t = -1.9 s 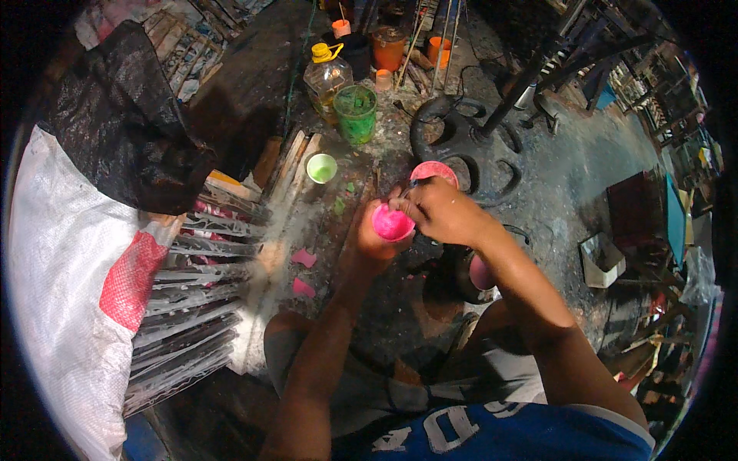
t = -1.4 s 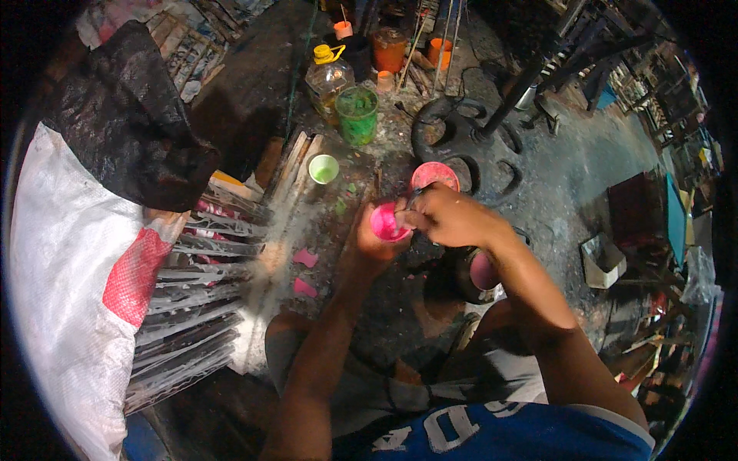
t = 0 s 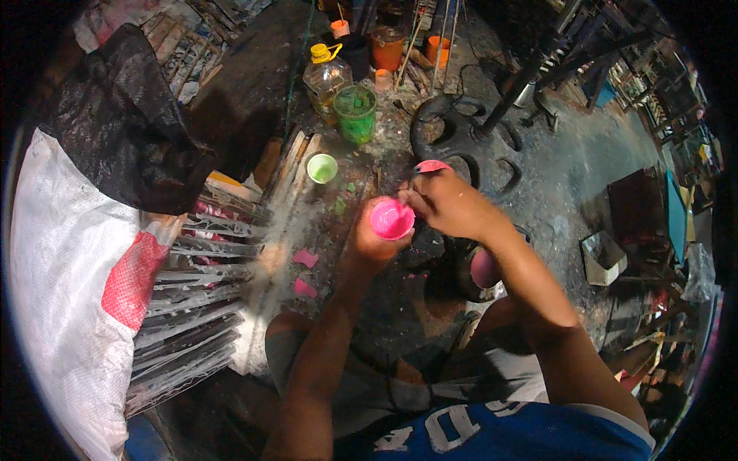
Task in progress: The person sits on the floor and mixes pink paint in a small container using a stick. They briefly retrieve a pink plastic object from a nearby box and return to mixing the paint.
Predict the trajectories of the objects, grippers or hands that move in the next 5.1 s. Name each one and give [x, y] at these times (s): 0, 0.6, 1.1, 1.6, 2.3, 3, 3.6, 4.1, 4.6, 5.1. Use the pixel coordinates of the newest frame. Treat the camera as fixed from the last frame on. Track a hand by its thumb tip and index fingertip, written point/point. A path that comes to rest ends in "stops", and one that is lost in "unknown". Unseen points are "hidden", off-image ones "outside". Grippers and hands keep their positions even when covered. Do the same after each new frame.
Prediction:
right hand: [403, 206]/[407, 205] [400, 208]/[406, 204] [393, 211]/[401, 207] [390, 213]/[395, 211] [392, 207]/[404, 204] [392, 212]/[401, 211] [395, 213]/[405, 209] [396, 214]/[410, 211] [410, 204]/[420, 202] [395, 187]/[418, 168]

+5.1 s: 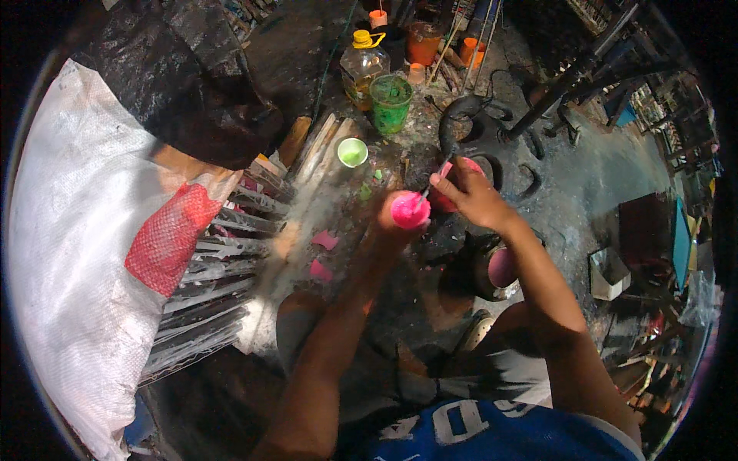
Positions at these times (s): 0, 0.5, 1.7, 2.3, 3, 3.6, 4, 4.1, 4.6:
small cup of pink paint: [409, 211] [370, 214] [406, 249] [402, 254] stops
thin stirring stick: [428, 188] [377, 195] [424, 234] [424, 234] hidden hidden hidden hidden hidden
large pink plastic tub: [451, 191] [451, 191] [464, 148] [427, 277] [393, 275] [386, 252] [390, 255] [385, 253] [386, 245]
round stained pink lid: [464, 173] [464, 173] [491, 138] [457, 270] [433, 295] [420, 308] stops
pink plastic spoon: hidden hidden hidden hidden [403, 278] [414, 261] [418, 261] [414, 256] [410, 252]
left hand: [427, 223]/[408, 194] [389, 221]/[373, 204] [426, 253]/[394, 218] [396, 262]/[419, 257] [339, 244]/[366, 235] [330, 246]/[351, 226] [335, 246]/[351, 225] [339, 241]/[342, 222] [323, 230]/[348, 214]
right hand: [433, 177]/[453, 163] [482, 183]/[494, 160] [482, 179]/[496, 102] [452, 302]/[456, 235] [439, 318]/[434, 285] [425, 264]/[441, 265] [438, 281]/[438, 277] [435, 272]/[436, 265] [428, 268]/[427, 257]

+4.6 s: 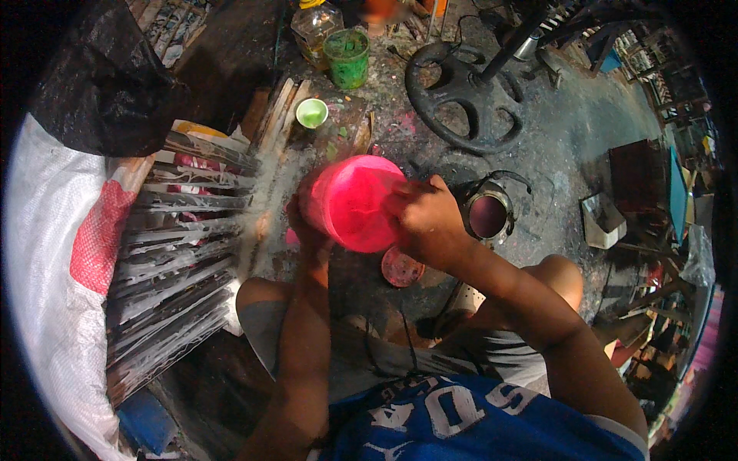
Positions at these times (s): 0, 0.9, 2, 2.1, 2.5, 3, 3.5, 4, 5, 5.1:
large pink plastic tub: [356, 204] [350, 200] [309, 191] [306, 189] [308, 186] [321, 184] [338, 192] [334, 192] [326, 188] [321, 177]
round stained pink lid: [402, 266] [402, 266] [402, 266] [402, 266] [402, 266] [402, 266] [402, 266] [397, 261] [346, 173] [351, 153]
pink plastic spoon: [374, 209] [366, 204] [396, 195] [395, 197] [393, 208] [398, 201] [358, 174] [341, 184] hidden hidden
left hand: [288, 197]/[313, 176] [289, 201]/[313, 179] [268, 219]/[290, 195] [278, 219]/[280, 197] [270, 214]/[288, 189] [273, 209]/[296, 184] [282, 203]/[313, 182] [284, 204]/[306, 179] [281, 197]/[306, 175] [272, 197]/[292, 168]
right hand: [395, 223]/[393, 212] [394, 198]/[398, 199] [421, 191]/[421, 191] [419, 195]/[422, 195] [408, 215]/[411, 211] [418, 207]/[420, 204] [394, 164]/[409, 153] [391, 279]/[395, 243] [344, 209]/[333, 143] [334, 185]/[356, 114]

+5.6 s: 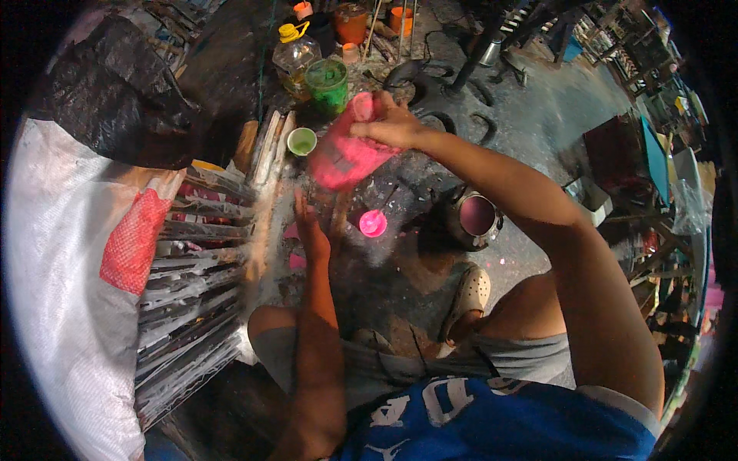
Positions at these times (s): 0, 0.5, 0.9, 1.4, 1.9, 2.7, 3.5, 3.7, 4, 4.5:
small cup of pink paint: [372, 224] [372, 224] [374, 224] [373, 223] [387, 207] [393, 203] [398, 202] [395, 201] stops
thin stirring stick: [386, 202] [386, 202] [386, 202] [382, 209] [406, 183] [427, 204] [405, 172] [413, 169] [422, 177] [406, 180]
large pink plastic tub: [349, 148] [395, 152] [403, 146] stops
round stained pink lid: [368, 113] [396, 135] [405, 137] stops
left hand: [312, 210]/[300, 194] [365, 249]/[351, 228] [388, 239]/[359, 209] [382, 228]/[369, 213] [397, 220]/[379, 196] [409, 221]/[388, 189] [410, 209]/[391, 185] [409, 213]/[387, 186] [406, 213]/[382, 185] [413, 209]/[390, 183]
right hand: [346, 136]/[373, 96] [387, 160]/[393, 114] [390, 200]/[408, 175] [377, 208]/[380, 205] [408, 186]/[419, 185] [423, 208]/[430, 197] [398, 179]/[416, 180] [410, 174]/[429, 177] [418, 184]/[434, 182] [393, 194]/[405, 187]

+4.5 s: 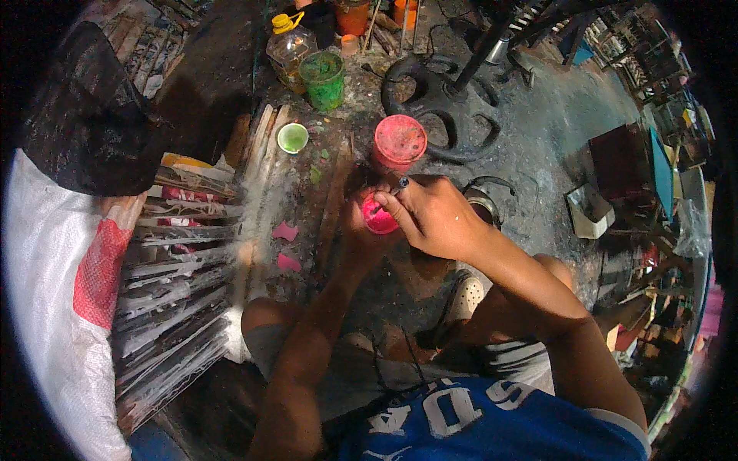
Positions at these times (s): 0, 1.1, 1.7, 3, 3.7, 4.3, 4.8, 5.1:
right hand: [378, 208]/[394, 200] [386, 197]/[400, 186] [390, 200]/[396, 187] [391, 201]/[407, 194] [398, 197]/[412, 191] [392, 202]/[410, 198] [398, 205]/[416, 204] [391, 195]/[406, 190]

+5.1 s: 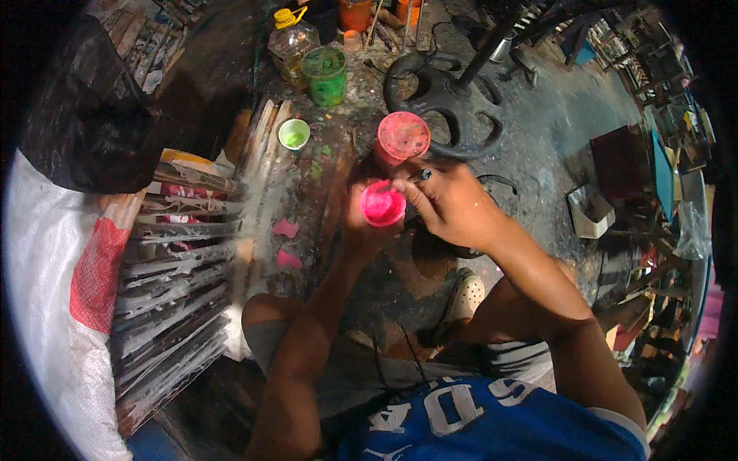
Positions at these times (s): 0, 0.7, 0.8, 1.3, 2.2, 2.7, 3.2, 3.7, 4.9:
thin stirring stick: [404, 183] [408, 192] [412, 196] [407, 186] [410, 189] [409, 192] [408, 194] [417, 191] [405, 200]
right hand: [397, 193]/[412, 188] [401, 202]/[413, 197] [406, 205]/[421, 201] [397, 197]/[412, 192] [404, 199]/[422, 193] [404, 204]/[424, 201] [404, 203]/[422, 202] [409, 202]/[433, 203] [401, 210]/[420, 206]

